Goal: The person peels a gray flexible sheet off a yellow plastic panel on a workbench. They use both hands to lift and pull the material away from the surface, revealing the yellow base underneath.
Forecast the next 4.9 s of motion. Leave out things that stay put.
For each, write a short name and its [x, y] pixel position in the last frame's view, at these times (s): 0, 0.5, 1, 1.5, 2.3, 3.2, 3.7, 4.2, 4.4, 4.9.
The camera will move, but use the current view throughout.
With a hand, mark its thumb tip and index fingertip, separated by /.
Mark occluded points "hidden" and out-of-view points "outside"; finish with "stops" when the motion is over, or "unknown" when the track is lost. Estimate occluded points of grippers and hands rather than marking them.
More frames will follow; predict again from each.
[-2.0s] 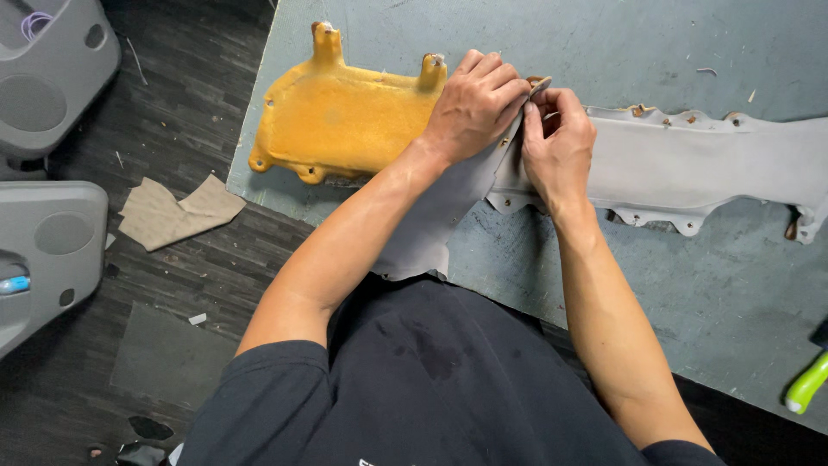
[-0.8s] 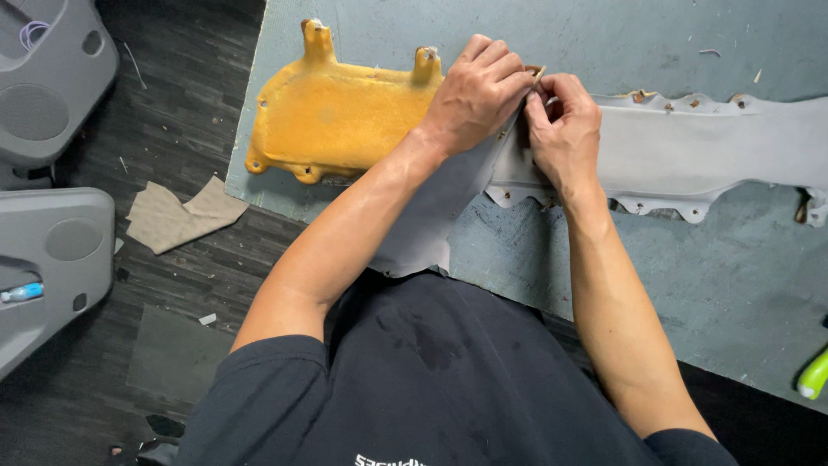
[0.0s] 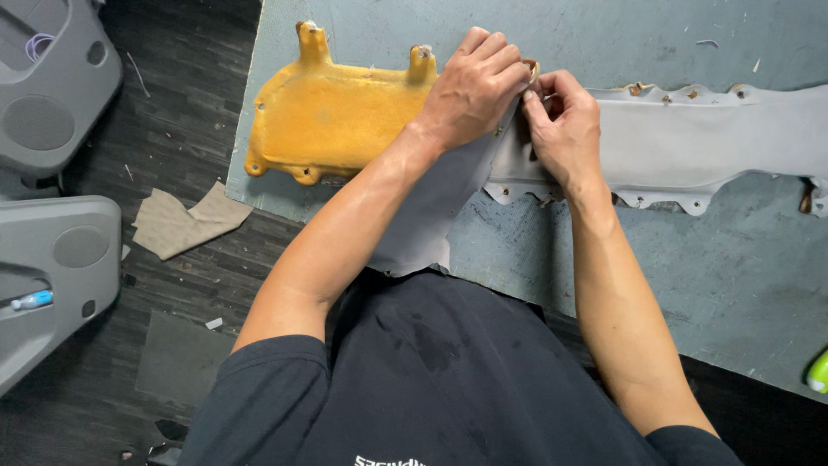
left hand: [519, 87]/[518, 79] [519, 86]/[518, 73] [356, 127]/[316, 84] [346, 109]/[300, 74] [527, 97]/[525, 92] [524, 94]/[525, 90] [534, 97]/[532, 91] [525, 96]/[529, 92] stops

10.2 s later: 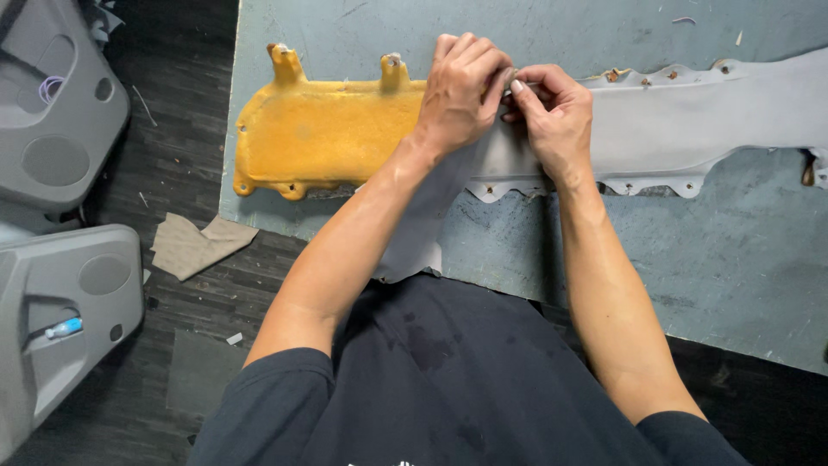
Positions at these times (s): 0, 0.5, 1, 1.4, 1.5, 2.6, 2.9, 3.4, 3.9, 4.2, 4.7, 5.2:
gray flexible cover sheet: [499, 154] [499, 155] [498, 156] [500, 157] [500, 158] [500, 160] [498, 157] [496, 157] [496, 156] [501, 129] [544, 160] [545, 149]
left hand: [508, 71]/[503, 73] [508, 77]/[503, 79] [496, 67]/[495, 65] [493, 85]/[496, 79] [495, 83]/[493, 81] [489, 86]/[487, 80] [491, 83]/[487, 78] [491, 90]/[485, 84] [486, 89]/[488, 76] [442, 101]/[448, 87] [446, 162]/[452, 136] [454, 162]/[463, 150]
right hand: [515, 82]/[512, 79] [514, 83]/[509, 79] [513, 86]/[507, 80] [518, 82]/[512, 81] [519, 81]/[513, 80] [490, 95]/[506, 94] [494, 98]/[506, 102] [498, 99]/[504, 97] [489, 97]/[504, 97] [455, 156]/[475, 154] [572, 137]/[572, 132] [532, 144]/[546, 112]

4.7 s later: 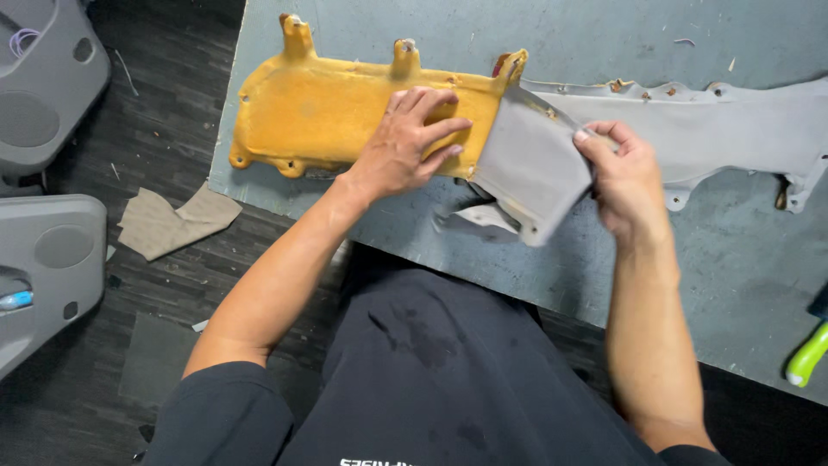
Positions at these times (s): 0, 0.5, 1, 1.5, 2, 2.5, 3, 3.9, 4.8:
gray flexible cover sheet: [550, 155] [552, 144] [545, 141] [537, 137] [534, 137] [531, 130] [530, 133] [557, 136] [561, 140]
left hand: [457, 150]/[465, 124] [463, 151]/[474, 140] [459, 163]/[471, 147] [462, 154]/[468, 143] [472, 157]/[466, 153] [470, 155]/[462, 154] [459, 153]/[470, 140] [483, 98]/[500, 82] [464, 138]/[493, 135]
right hand: [579, 133]/[578, 130] [541, 138]/[553, 110] [502, 147]/[512, 135] [503, 131]/[506, 133] [493, 144]/[496, 148] [483, 151]/[485, 155] [486, 150]/[488, 151] [564, 67]/[573, 66] [529, 110]/[523, 98]

